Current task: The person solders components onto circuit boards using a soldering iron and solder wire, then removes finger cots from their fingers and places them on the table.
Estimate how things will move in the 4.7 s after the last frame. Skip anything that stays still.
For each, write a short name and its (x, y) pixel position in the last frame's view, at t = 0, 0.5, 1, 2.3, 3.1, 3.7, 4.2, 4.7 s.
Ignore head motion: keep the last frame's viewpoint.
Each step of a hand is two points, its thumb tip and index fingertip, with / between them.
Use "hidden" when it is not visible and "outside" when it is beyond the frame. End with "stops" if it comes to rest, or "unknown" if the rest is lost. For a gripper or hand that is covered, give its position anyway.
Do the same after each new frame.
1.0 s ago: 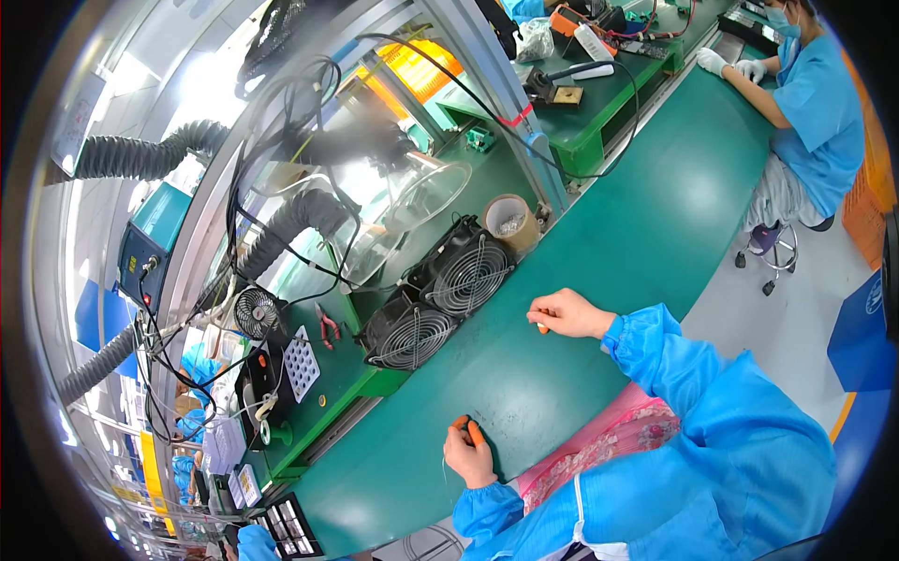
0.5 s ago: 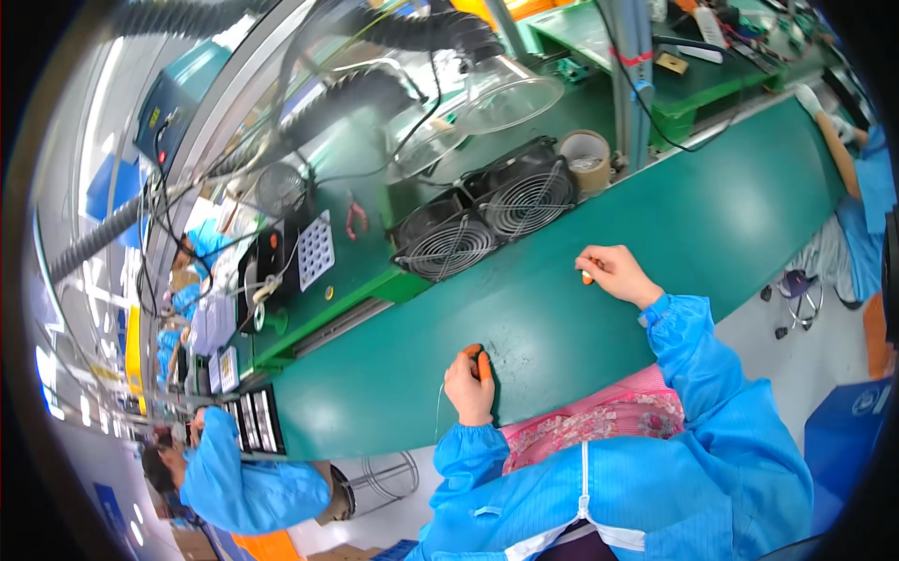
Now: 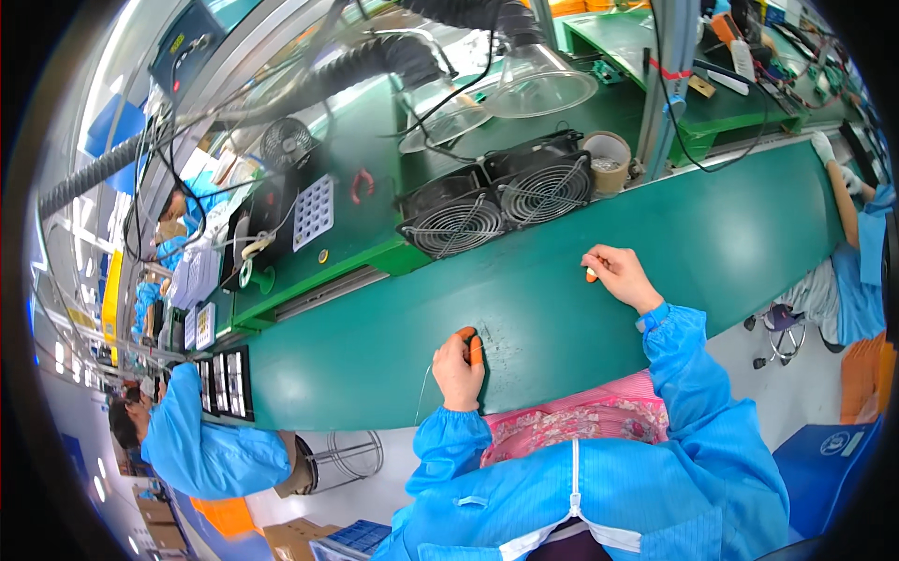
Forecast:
right hand: (586, 261)/(585, 266) (595, 255)/(594, 261) (600, 249)/(598, 256) unknown

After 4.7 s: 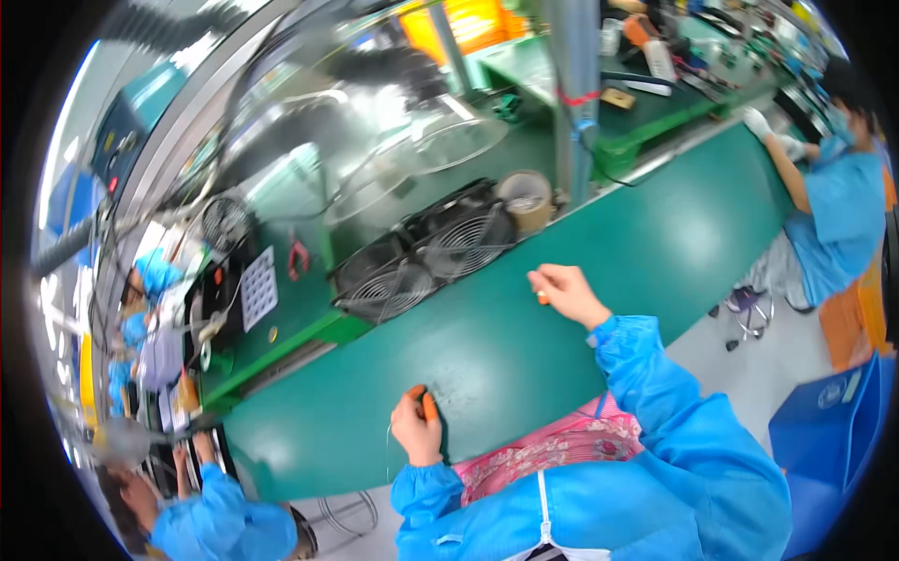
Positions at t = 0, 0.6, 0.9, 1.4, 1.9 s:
right hand: (530, 278)/(537, 292) (537, 274)/(545, 288) (538, 272)/(548, 287) (542, 270)/(550, 285) (551, 258)/(560, 271)

